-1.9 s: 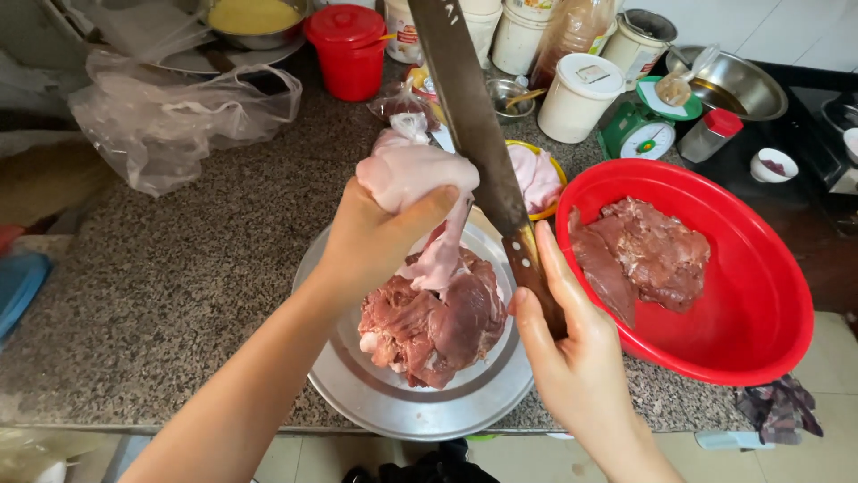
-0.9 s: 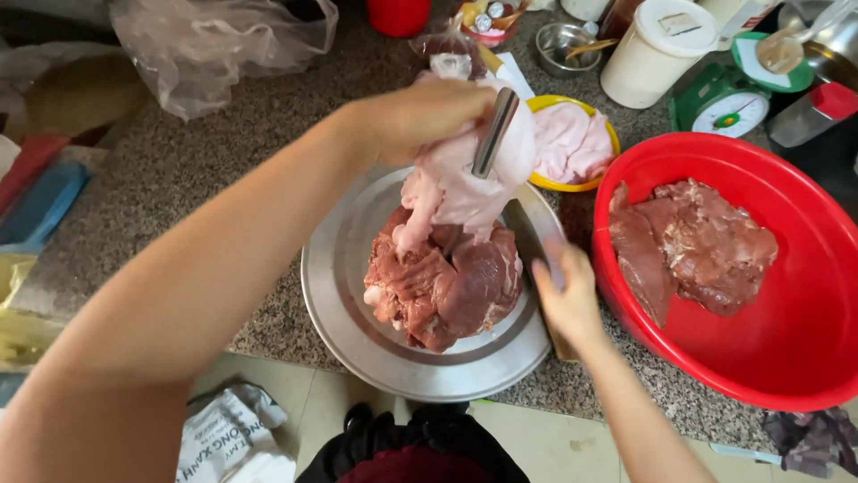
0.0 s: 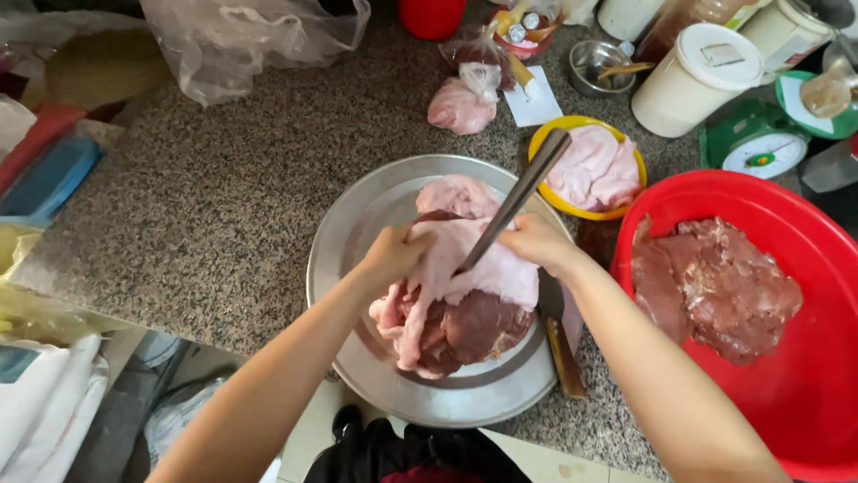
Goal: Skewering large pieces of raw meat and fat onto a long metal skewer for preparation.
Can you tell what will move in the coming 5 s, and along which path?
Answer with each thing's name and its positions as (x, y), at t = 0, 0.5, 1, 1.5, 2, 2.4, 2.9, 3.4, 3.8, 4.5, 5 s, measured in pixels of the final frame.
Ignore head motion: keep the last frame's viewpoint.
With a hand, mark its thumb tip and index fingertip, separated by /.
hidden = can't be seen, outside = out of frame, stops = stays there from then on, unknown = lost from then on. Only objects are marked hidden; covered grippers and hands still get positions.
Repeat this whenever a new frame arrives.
large ragged sheet of pork fat: (459, 268) (449, 262) (448, 253) (448, 262) (446, 270) (439, 276) (449, 281) (458, 273) (468, 274) stops
left hand: (434, 239)/(426, 244) (374, 236)/(373, 233) (448, 295)/(462, 281) (441, 293)/(450, 285) (418, 347)/(404, 334) (425, 317)/(399, 340) (428, 341)/(431, 315) (421, 341)/(433, 326) (454, 300)/(456, 280) (465, 312)/(446, 301) (441, 317)/(429, 311)
right hand: (484, 229)/(496, 243) (513, 207)/(510, 216) (486, 283)/(482, 263) (492, 286)/(490, 291) (437, 362)/(432, 350) (386, 374)/(403, 362) (485, 340)/(487, 325) (497, 322)/(508, 307) (470, 317)/(486, 303) (481, 300)/(488, 290) (480, 345)/(504, 313)

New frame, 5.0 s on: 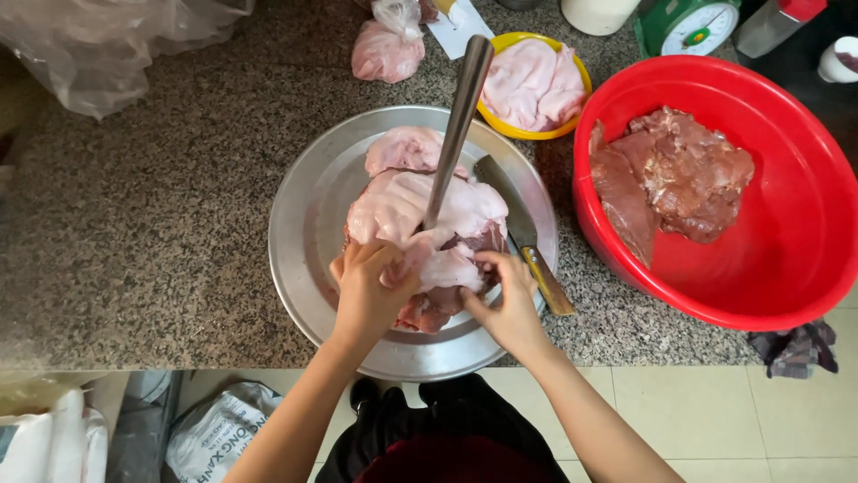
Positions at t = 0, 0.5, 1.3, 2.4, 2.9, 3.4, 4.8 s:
left hand: (413, 278)/(399, 275) (404, 247)/(394, 239) (411, 286)/(415, 275) (393, 269)/(399, 257) (366, 268)/(364, 263) (381, 262)/(370, 264) unknown
right hand: (459, 294)/(475, 257) (461, 278)/(474, 252) (463, 268)/(458, 252) (484, 225)/(477, 218) (517, 235)/(512, 220) (528, 274)/(518, 265) (676, 218)/(689, 166)

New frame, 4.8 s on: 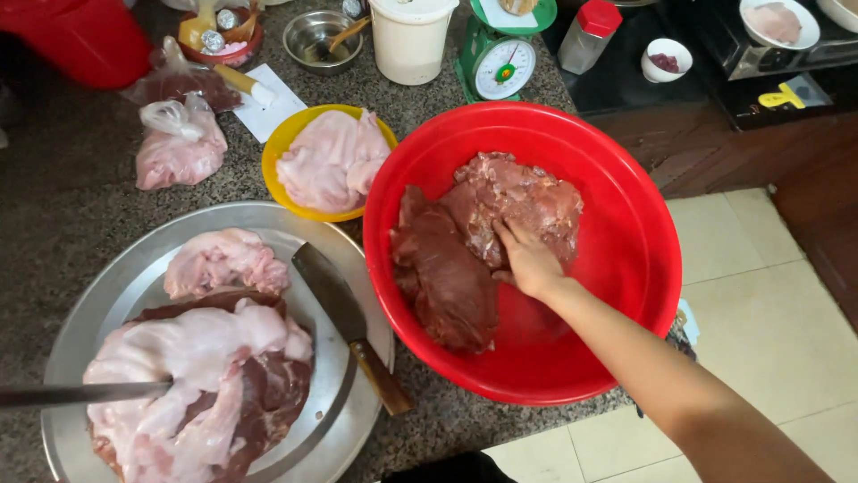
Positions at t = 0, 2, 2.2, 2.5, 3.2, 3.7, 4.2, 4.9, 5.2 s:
broad slab of red meat: (516, 208) (554, 179) (558, 188) (413, 255) outside outside outside (163, 350) (156, 383)
right hand: (496, 282)/(495, 224) (571, 123)/(575, 122) (571, 131)/(560, 119) (401, 186)/(397, 156) unknown

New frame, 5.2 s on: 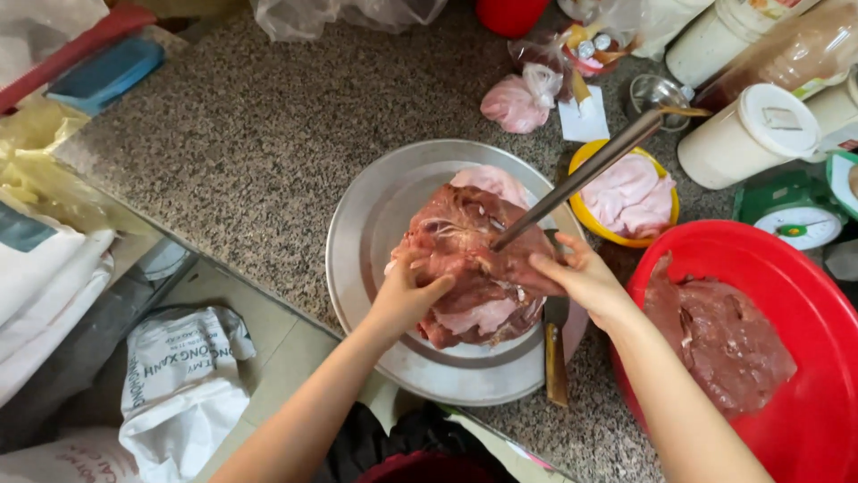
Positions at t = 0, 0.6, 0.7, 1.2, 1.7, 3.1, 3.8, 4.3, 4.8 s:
broad slab of red meat: (480, 248) (475, 269) (475, 269) (477, 269) (478, 266) (469, 256) (470, 264) stops
left hand: (454, 275)/(432, 254) (436, 312)/(421, 296) (415, 317)/(402, 306) (453, 219)/(430, 226) (426, 239)/(422, 257) (478, 279)/(484, 241) (291, 324)/(289, 314) (519, 316)/(525, 297) (551, 312)/(548, 291)
right hand: (533, 252)/(558, 238) (548, 286)/(556, 263) (557, 283)/(560, 266) (506, 220)/(521, 231) (519, 211)/(533, 217) (493, 261)/(485, 231) (710, 373)/(704, 360) (724, 400)/(720, 388) (636, 344)/(687, 326)

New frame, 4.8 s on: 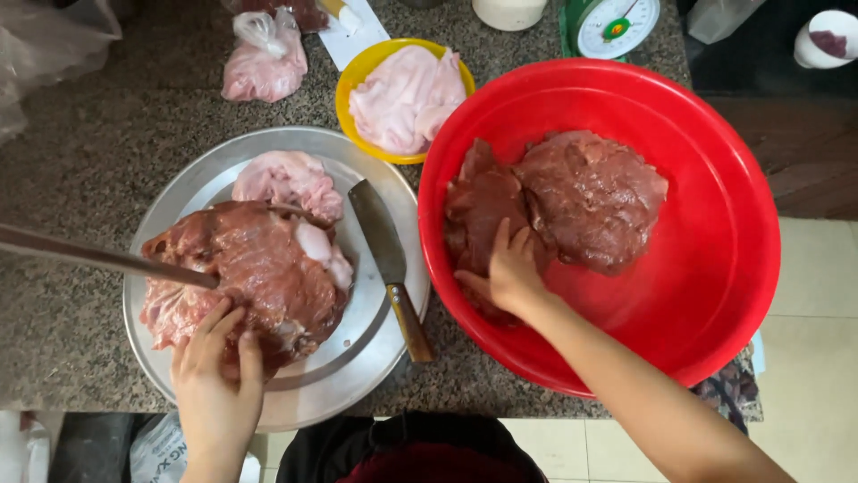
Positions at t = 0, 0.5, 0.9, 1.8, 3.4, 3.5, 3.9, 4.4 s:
long dark slice of meat: (488, 221) (498, 232) (548, 235) (547, 228) (537, 247) stops
smaller smooth piece of pork fat: (434, 102) (434, 102) (434, 102) (434, 102) (428, 101) (425, 102) (426, 106) (348, 9)
left hand: (247, 338)/(242, 313) (237, 342)/(237, 323) (206, 364)/(207, 350) (119, 420)/(119, 392) unknown
right hand: (460, 267)/(508, 216) (493, 237)/(514, 207) (561, 233)/(562, 223) (577, 209)/(582, 212) (420, 92)/(450, 64) (410, 85)/(435, 86) (438, 96)/(438, 79) outside

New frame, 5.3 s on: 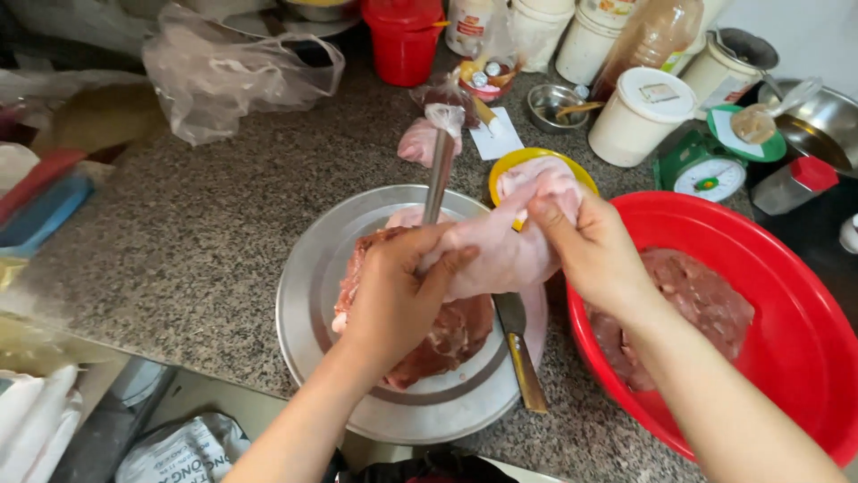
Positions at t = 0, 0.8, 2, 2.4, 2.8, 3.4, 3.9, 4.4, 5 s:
large knife with wooden handle: (513, 329) (513, 329) (461, 162) (536, 252) (516, 319) (521, 325) stops
smaller smooth piece of pork fat: (507, 235) (439, 177) (407, 170) (417, 172) (403, 254) (404, 238) (459, 148) (446, 154) (462, 155)
left hand: (466, 253)/(473, 238) (428, 164)/(413, 170) (411, 186)/(393, 151) (420, 124)/(417, 121) (411, 241)/(408, 223) (427, 226)/(433, 205) (433, 98)/(444, 82) (408, 112)/(394, 95) (413, 170)/(403, 147)
right hand: (533, 189)/(526, 200) (494, 293)/(503, 292) (498, 280)/(502, 221) (538, 316)/(548, 289) (525, 366)/(525, 329) (445, 253)/(428, 250) (529, 108)/(509, 95) (489, 93)/(470, 87) (494, 98)/(469, 100)

